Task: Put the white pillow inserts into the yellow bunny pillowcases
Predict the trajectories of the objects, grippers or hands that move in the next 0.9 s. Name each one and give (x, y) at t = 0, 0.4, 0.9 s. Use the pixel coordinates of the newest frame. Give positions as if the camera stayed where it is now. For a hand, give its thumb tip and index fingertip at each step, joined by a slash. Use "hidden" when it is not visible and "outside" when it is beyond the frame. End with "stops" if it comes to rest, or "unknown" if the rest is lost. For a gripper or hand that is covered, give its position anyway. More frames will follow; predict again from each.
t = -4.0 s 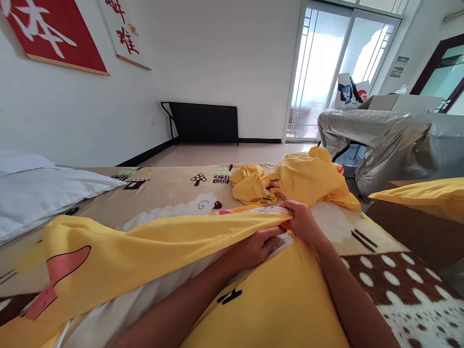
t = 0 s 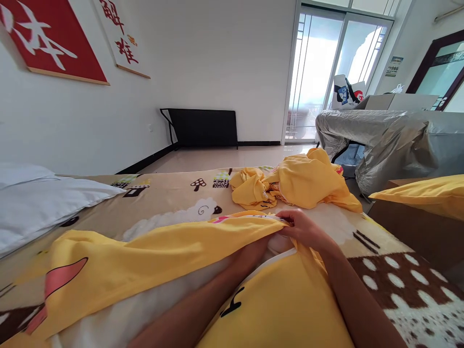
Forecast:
left hand: (274, 226)/(277, 224) (274, 227)/(275, 224) (277, 236)/(280, 236)
right hand: (275, 232)/(269, 229) (279, 216)/(278, 221) (283, 229)/(282, 228)

